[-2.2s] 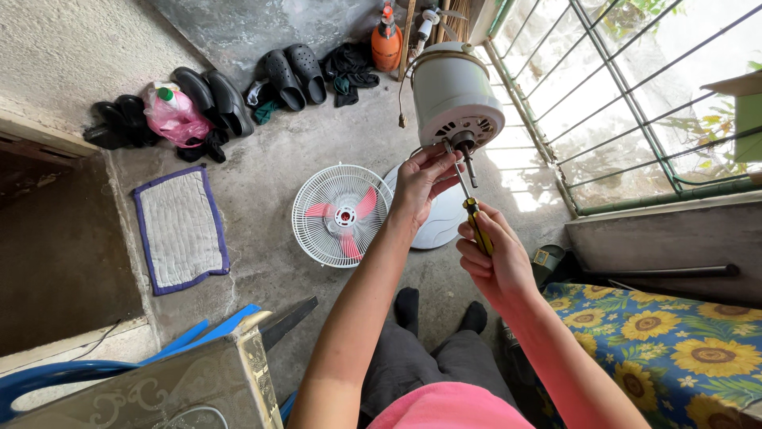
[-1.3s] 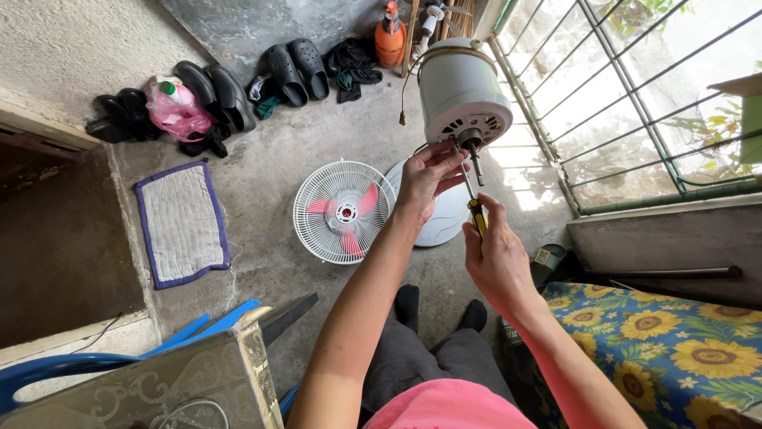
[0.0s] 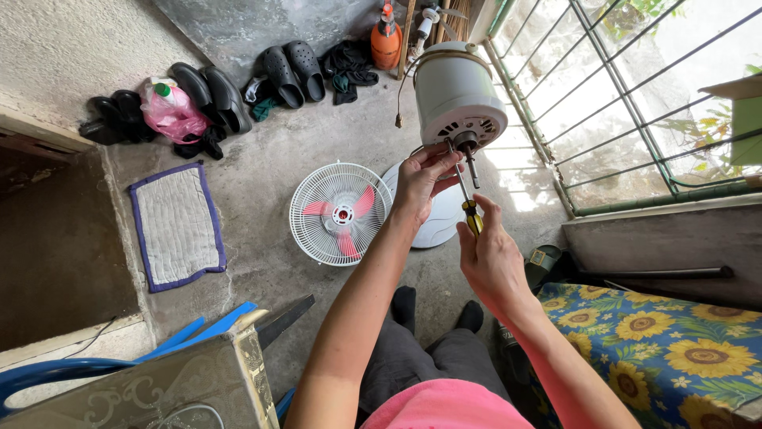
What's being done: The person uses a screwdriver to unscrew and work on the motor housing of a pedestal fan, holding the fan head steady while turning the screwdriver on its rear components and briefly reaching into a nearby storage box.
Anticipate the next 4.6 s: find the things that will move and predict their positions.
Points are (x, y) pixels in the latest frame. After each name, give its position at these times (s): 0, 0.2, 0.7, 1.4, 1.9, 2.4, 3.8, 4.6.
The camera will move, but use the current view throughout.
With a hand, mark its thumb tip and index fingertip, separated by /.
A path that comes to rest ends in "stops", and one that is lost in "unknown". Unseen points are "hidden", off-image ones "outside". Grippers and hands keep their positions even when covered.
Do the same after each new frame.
right hand: (461, 225)/(480, 195) (471, 220)/(471, 205) (461, 228)/(479, 197) (461, 227)/(478, 193) (465, 223)/(480, 194) (473, 218)/(465, 204) (471, 215)/(468, 194) (469, 219)/(479, 194)

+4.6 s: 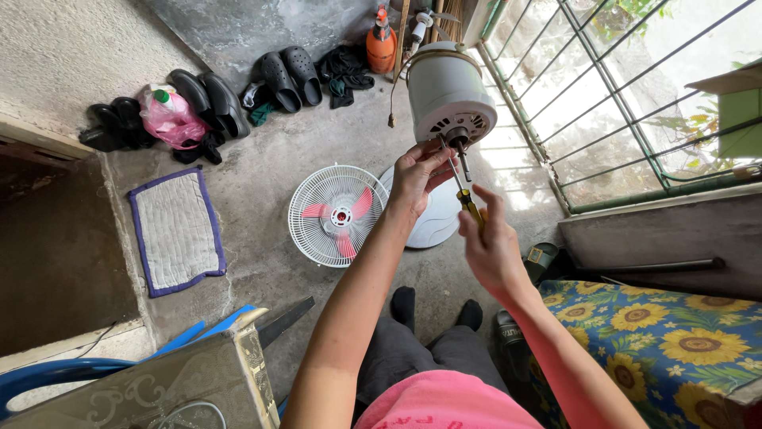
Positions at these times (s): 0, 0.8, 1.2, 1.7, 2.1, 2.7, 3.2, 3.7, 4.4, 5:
left hand: (447, 151)/(447, 145) (449, 154)/(447, 145) (444, 156)/(445, 150) (448, 156)/(447, 148) (446, 155)/(447, 148) (450, 155)/(451, 151) (450, 155)/(451, 150) (448, 154)/(452, 154) (427, 99)/(408, 110) (444, 98)/(425, 110)
right hand: (464, 214)/(473, 190) (465, 213)/(478, 189) (462, 211)/(466, 196) (460, 214)/(471, 191) (476, 206)/(463, 200) (475, 211)/(465, 203) (467, 215)/(481, 191) (475, 209)/(462, 205) (457, 215)/(472, 190) (458, 212)/(460, 224)

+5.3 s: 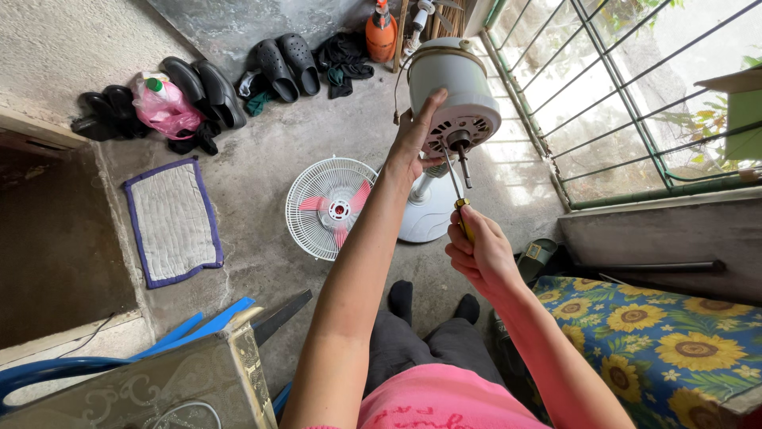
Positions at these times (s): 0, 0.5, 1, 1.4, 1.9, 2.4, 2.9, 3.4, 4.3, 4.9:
left hand: (440, 97)/(426, 107) (431, 104)/(414, 109) (452, 180)/(459, 185) (416, 124)/(403, 131) (445, 100)/(411, 101) (458, 100)/(425, 100) (454, 99)/(417, 102) (453, 97)/(421, 100) (451, 103)/(415, 101) (443, 91)/(419, 93)
right hand: (468, 207)/(456, 225) (472, 200)/(456, 216) (466, 208)/(455, 220) (460, 216)/(473, 197) (468, 231)/(479, 198) (468, 228)/(475, 199) (468, 226)/(476, 198) (467, 226)/(474, 197) (459, 219)/(457, 195) (459, 215)/(458, 190)

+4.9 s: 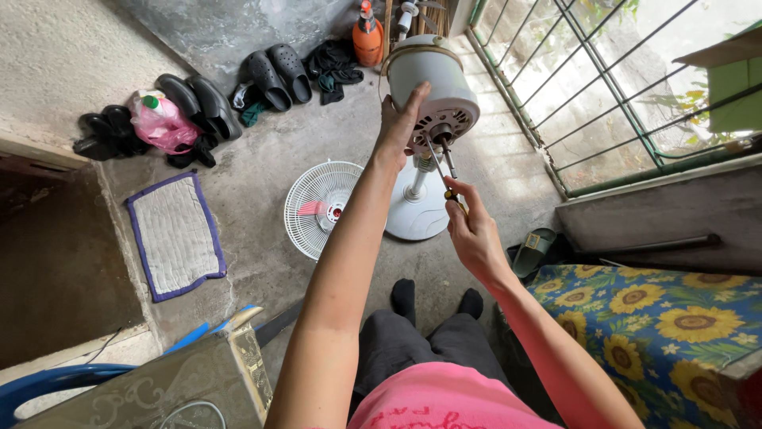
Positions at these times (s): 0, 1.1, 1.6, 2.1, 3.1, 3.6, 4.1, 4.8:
yellow and black screwdriver: (449, 193) (633, 304) (717, 344) (742, 311) (523, 149) (509, 85) (506, 72) (508, 85)
white pedestal fan motor head: (431, 91) (458, 123) (458, 123) (458, 123) (438, 107) (449, 91) (447, 79) (452, 93)
left hand: (426, 84)/(405, 90) (602, 198)/(584, 209) (630, 317)/(623, 316) (663, 309)/(663, 294) (447, 151)/(408, 98) (451, 110)/(433, 57) (452, 106)/(425, 46) (467, 111)/(447, 72)
right hand: (450, 204)/(447, 179) (614, 307)/(611, 307) (704, 342)/(718, 347) (697, 313)/(700, 308) (493, 165)/(492, 160) (472, 102)/(478, 94) (469, 90)/(473, 80) (471, 103)/(475, 96)

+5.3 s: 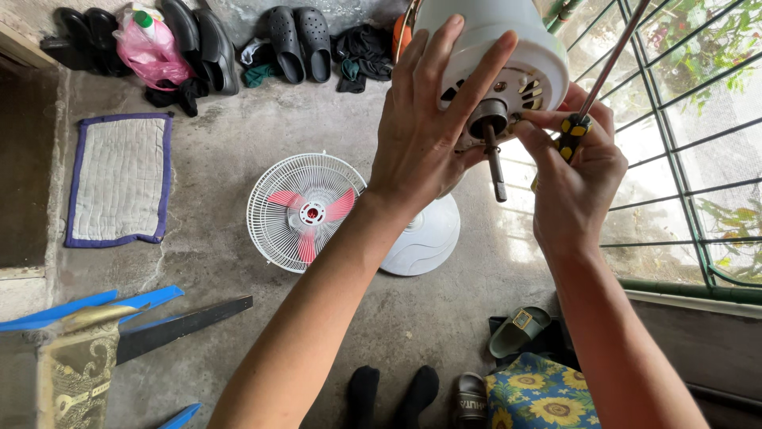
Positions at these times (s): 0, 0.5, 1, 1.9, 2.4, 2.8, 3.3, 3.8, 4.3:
yellow and black screwdriver: (581, 116) (568, 129) (578, 129) (572, 121) (575, 125) (565, 120) (560, 115) (570, 136) (555, 133)
white pedestal fan motor head: (492, 60) (485, 61) (484, 60) (483, 56) (480, 61) (478, 57) (469, 56) (479, 76) (463, 80)
small metal screw: (513, 117) (510, 125) (514, 130) (513, 128) (512, 133) (509, 127) (504, 122) (511, 139) (497, 136)
left hand: (505, 151)/(504, 58) (505, 131)/(480, 60) (514, 138)/(482, 68) (504, 131)/(486, 65) (501, 136)/(482, 69) (504, 126)/(480, 66) (500, 126)/(475, 63) (510, 148)/(480, 82) (460, 198)/(448, 181)
right hand: (520, 130)/(528, 122) (512, 136)/(524, 127) (519, 139)/(525, 136) (514, 138)/(526, 135) (519, 141)/(529, 138) (512, 136)/(521, 135) (509, 131)/(521, 128) (514, 149)/(523, 147) (499, 147)/(510, 144)

